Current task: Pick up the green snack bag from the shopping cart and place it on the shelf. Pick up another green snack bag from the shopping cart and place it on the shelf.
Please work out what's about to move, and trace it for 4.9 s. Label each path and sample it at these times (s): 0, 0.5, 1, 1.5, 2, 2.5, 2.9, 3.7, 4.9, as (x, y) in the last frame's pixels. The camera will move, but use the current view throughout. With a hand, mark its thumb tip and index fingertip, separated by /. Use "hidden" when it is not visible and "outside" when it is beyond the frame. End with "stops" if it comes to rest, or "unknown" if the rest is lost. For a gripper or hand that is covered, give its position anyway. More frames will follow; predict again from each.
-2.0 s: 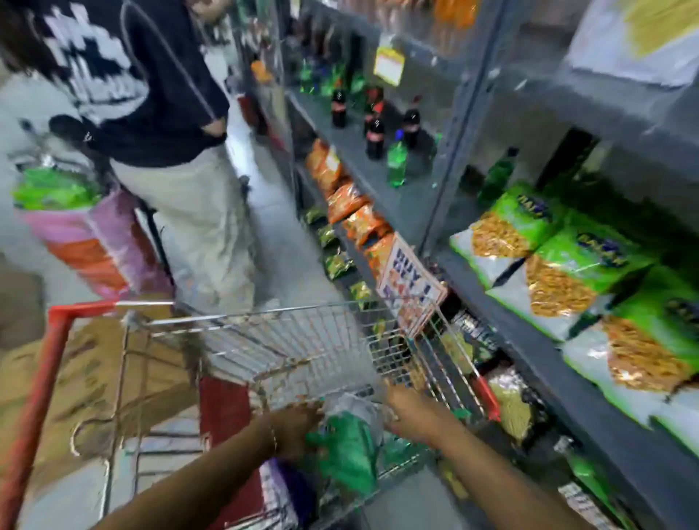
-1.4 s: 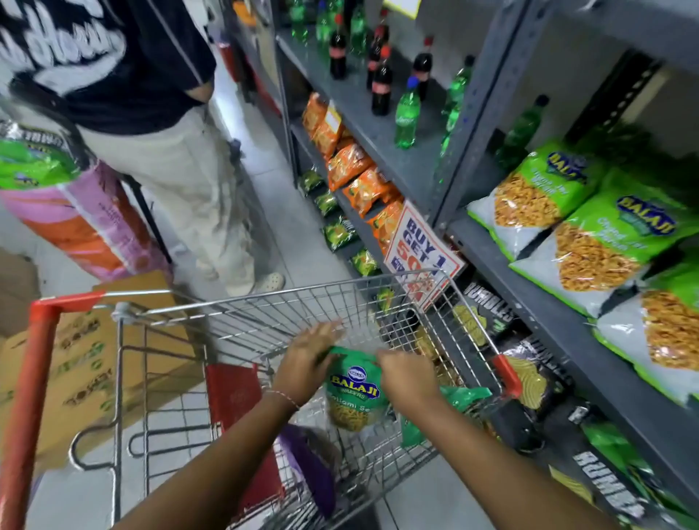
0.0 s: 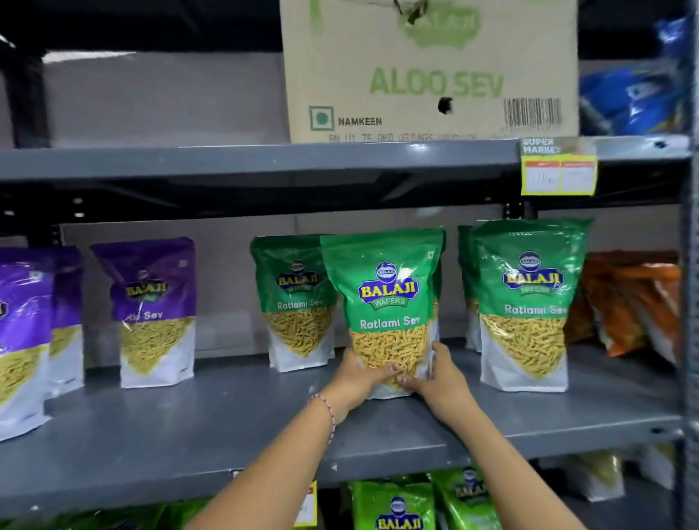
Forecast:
green Balaji Ratlami Sev bag: hidden hidden hidden outside outside outside (244, 337) (265, 320) hidden
left hand: (405, 371)/(384, 350) (397, 362)/(369, 351) outside outside outside outside (247, 403)/(225, 359) (270, 383)/(245, 353) unknown
right hand: (401, 382)/(428, 346) (404, 379)/(430, 345) outside outside outside outside/(69, 436) (230, 447)/(289, 373) (274, 396)/(312, 366) outside

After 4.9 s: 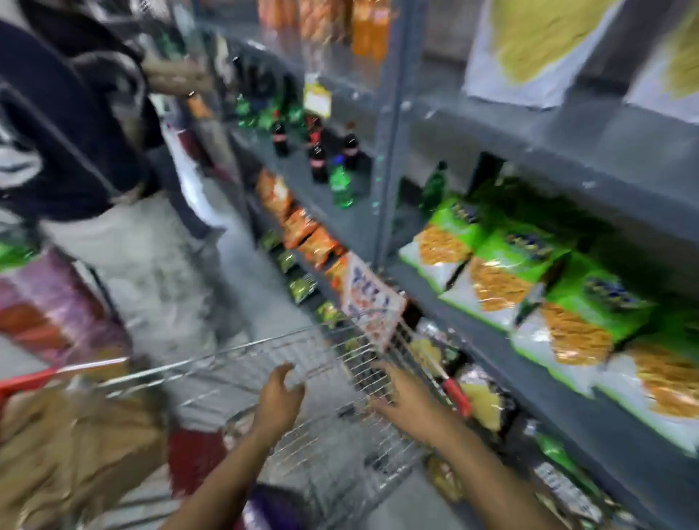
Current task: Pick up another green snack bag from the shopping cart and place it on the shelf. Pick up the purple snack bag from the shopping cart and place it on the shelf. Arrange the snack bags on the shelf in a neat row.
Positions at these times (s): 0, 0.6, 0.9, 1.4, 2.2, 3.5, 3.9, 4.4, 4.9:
purple Balaji Aloo Sev bag: (273, 511) (281, 521) (277, 472) (385, 269) outside outside stops
left hand: (311, 385)/(300, 367) (273, 510)/(272, 515) (276, 452)/(280, 453) (378, 185)/(353, 82) (697, 140)/outside unknown
right hand: (370, 405)/(369, 365) (288, 496)/(284, 497) (306, 493)/(292, 438) (380, 353)/(395, 294) (693, 69)/outside unknown

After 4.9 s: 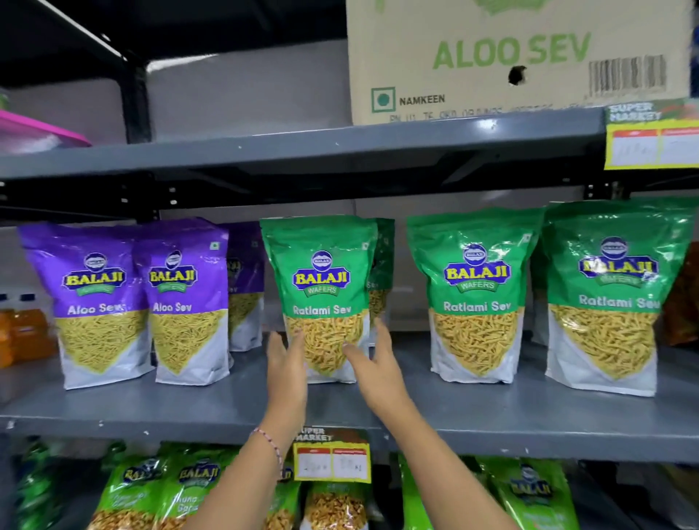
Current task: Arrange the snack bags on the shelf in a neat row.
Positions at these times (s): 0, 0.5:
green Balaji Ratlami Sev bag: (323, 298) (346, 296)
left hand: (304, 327)/(287, 319) (332, 339)/(338, 331)

